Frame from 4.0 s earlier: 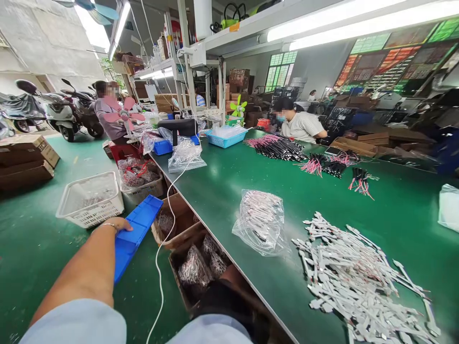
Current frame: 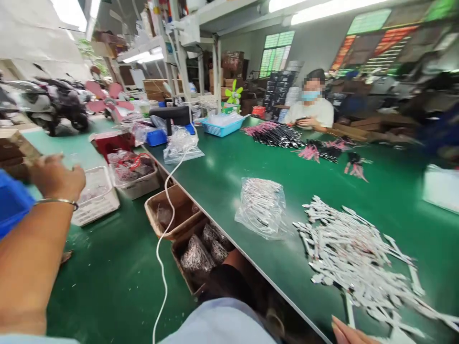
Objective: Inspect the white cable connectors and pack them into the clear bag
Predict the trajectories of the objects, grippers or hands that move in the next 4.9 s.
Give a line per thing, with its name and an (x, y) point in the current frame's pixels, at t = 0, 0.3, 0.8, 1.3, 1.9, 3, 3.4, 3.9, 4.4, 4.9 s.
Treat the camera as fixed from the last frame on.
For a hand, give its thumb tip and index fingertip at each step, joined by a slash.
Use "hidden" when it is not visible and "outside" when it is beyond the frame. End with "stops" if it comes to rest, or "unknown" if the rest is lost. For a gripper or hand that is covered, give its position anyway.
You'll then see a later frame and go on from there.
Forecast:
clear bag of white connectors: (262, 206) (258, 198) (253, 193) stops
bunch of white cable connectors: hidden hidden hidden (322, 263) (328, 277) (323, 272) (296, 264) (287, 258) (317, 264) (305, 260)
left hand: (83, 163)/(64, 158) (266, 231)/(275, 218) (262, 216)/(262, 218) (318, 266)/(317, 255) (331, 265)/(320, 271) (323, 257)/(310, 269) (310, 243)/(305, 253) (312, 248)/(304, 255) (333, 271)/(334, 272) (313, 244)/(307, 256)

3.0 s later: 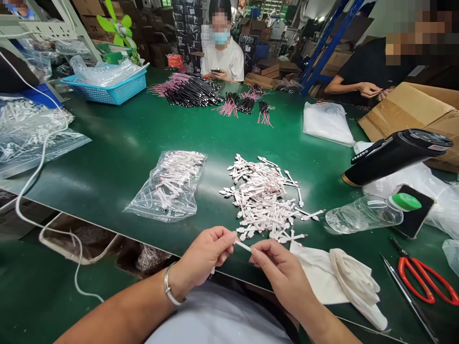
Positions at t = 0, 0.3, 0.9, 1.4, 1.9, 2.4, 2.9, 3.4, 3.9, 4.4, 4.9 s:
bunch of white cable connectors: (240, 245) (215, 254) (206, 253) (235, 239) (222, 245) (216, 233) (232, 233) (217, 249) (235, 238) (215, 248) (231, 234)
left hand: (237, 232)/(231, 247) (225, 223)/(224, 234) (227, 229)/(222, 237) (246, 242)/(249, 238) (227, 223)/(225, 237) (235, 232)/(233, 232) (244, 231)/(244, 234) (225, 218)/(222, 229) (245, 237)/(246, 237) (226, 212)/(222, 229) (244, 238)/(247, 224)
right hand: (253, 254)/(249, 261) (256, 223)/(245, 222) (247, 215)/(241, 219) (262, 240)/(261, 235) (256, 239)/(250, 241) (264, 222)/(264, 227) (261, 242)/(255, 242) (259, 229)/(261, 232) (267, 244)/(265, 250) (252, 229)/(256, 235) (261, 239)/(264, 250)

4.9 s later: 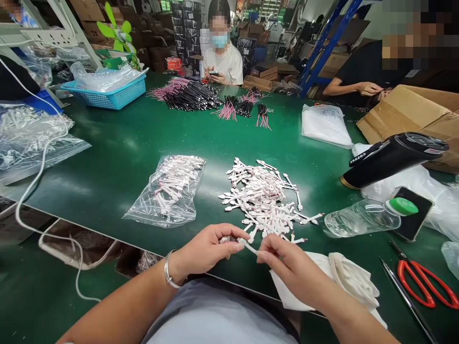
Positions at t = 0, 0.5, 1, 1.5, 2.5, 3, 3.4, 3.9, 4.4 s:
bunch of white cable connectors: (231, 241) (228, 240) (201, 248) (218, 239) (167, 253) (124, 261) (107, 270) (162, 227) (171, 213)
left hand: (243, 245)/(246, 230) (239, 233)/(230, 242) (222, 234)/(217, 229) (234, 236)/(231, 244) (159, 233)/(169, 234) (95, 278)/(122, 244) (96, 283)/(133, 258) (150, 233)/(154, 237) (161, 213)/(163, 215)
right hand: (261, 245)/(264, 256) (247, 256)/(243, 265) (236, 229)/(235, 234) (256, 245)/(250, 244) (174, 261)/(177, 248) (133, 269)/(135, 277) (118, 287)/(111, 284) (166, 235)/(168, 235) (181, 230)/(181, 232)

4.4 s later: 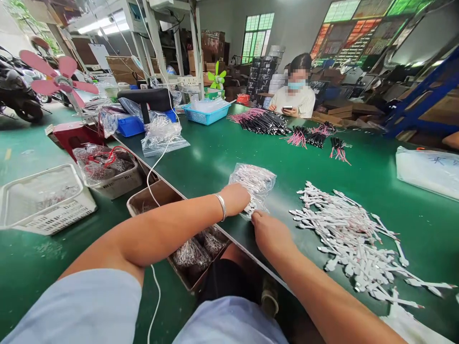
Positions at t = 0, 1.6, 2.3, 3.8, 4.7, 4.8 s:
clear bag of white connectors: (252, 187) (259, 182) stops
white cable connector: hidden hidden (310, 215) (321, 254) (303, 258) (279, 212)
right hand: (259, 222)/(255, 225) (260, 228)/(254, 215) (361, 298)/(341, 290) (325, 274)/(320, 286) (314, 270)/(302, 260) (314, 270)/(303, 262)

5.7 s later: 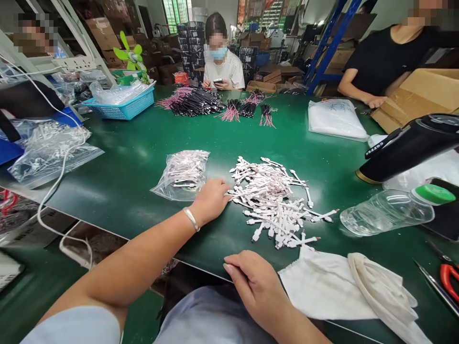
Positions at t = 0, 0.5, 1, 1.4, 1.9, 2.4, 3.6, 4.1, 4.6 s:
white cable connector: (233, 192) (235, 191) (234, 185) (320, 271) (320, 287) (318, 286) (308, 282) (303, 279) (311, 281)
crumpled cream rag: (382, 291) (382, 291) (382, 291) (382, 291) (382, 291) (418, 293) (325, 289) (310, 276) (330, 283)
flat white cloth: (321, 286) (314, 278) (316, 278) (337, 279) stops
left hand: (230, 197)/(234, 195) (230, 194)/(232, 191) (237, 187)/(238, 186) (318, 263)/(308, 263) (304, 284)/(307, 283) (299, 294)/(304, 290) (299, 286)/(304, 289) stops
right hand: (231, 266)/(224, 268) (311, 301)/(301, 273) (300, 299)/(296, 270) (338, 287)/(329, 267) (353, 294)/(346, 287) (439, 283)/(429, 278) (334, 304)/(321, 305) (328, 297)/(322, 303) (333, 299)/(328, 304)

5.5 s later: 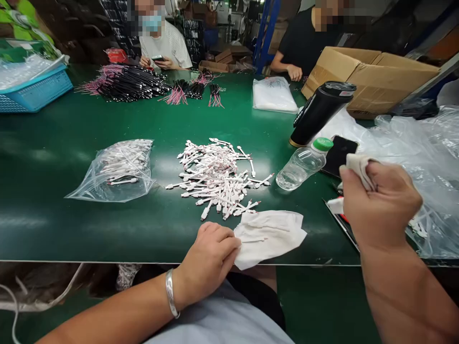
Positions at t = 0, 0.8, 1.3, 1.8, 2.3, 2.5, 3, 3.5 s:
white cable connector: (251, 241) (243, 239) (249, 239) (240, 236) (242, 235) (240, 236) stops
crumpled cream rag: (359, 172) (353, 192) (349, 141) (250, 235) (256, 233) (248, 234) (256, 233) (247, 235)
clear bottle with green cap: (303, 165) (351, 168) (308, 164) stops
left hand: (235, 248)/(242, 249) (241, 235)/(243, 244) (234, 240)/(237, 240) stops
right hand: (338, 173)/(345, 170) (398, 163)/(375, 148) (327, 151)/(339, 145) (263, 249)/(253, 251) (258, 247)/(255, 247) (257, 244)/(253, 247) (260, 244)/(257, 251) (261, 244)/(256, 250)

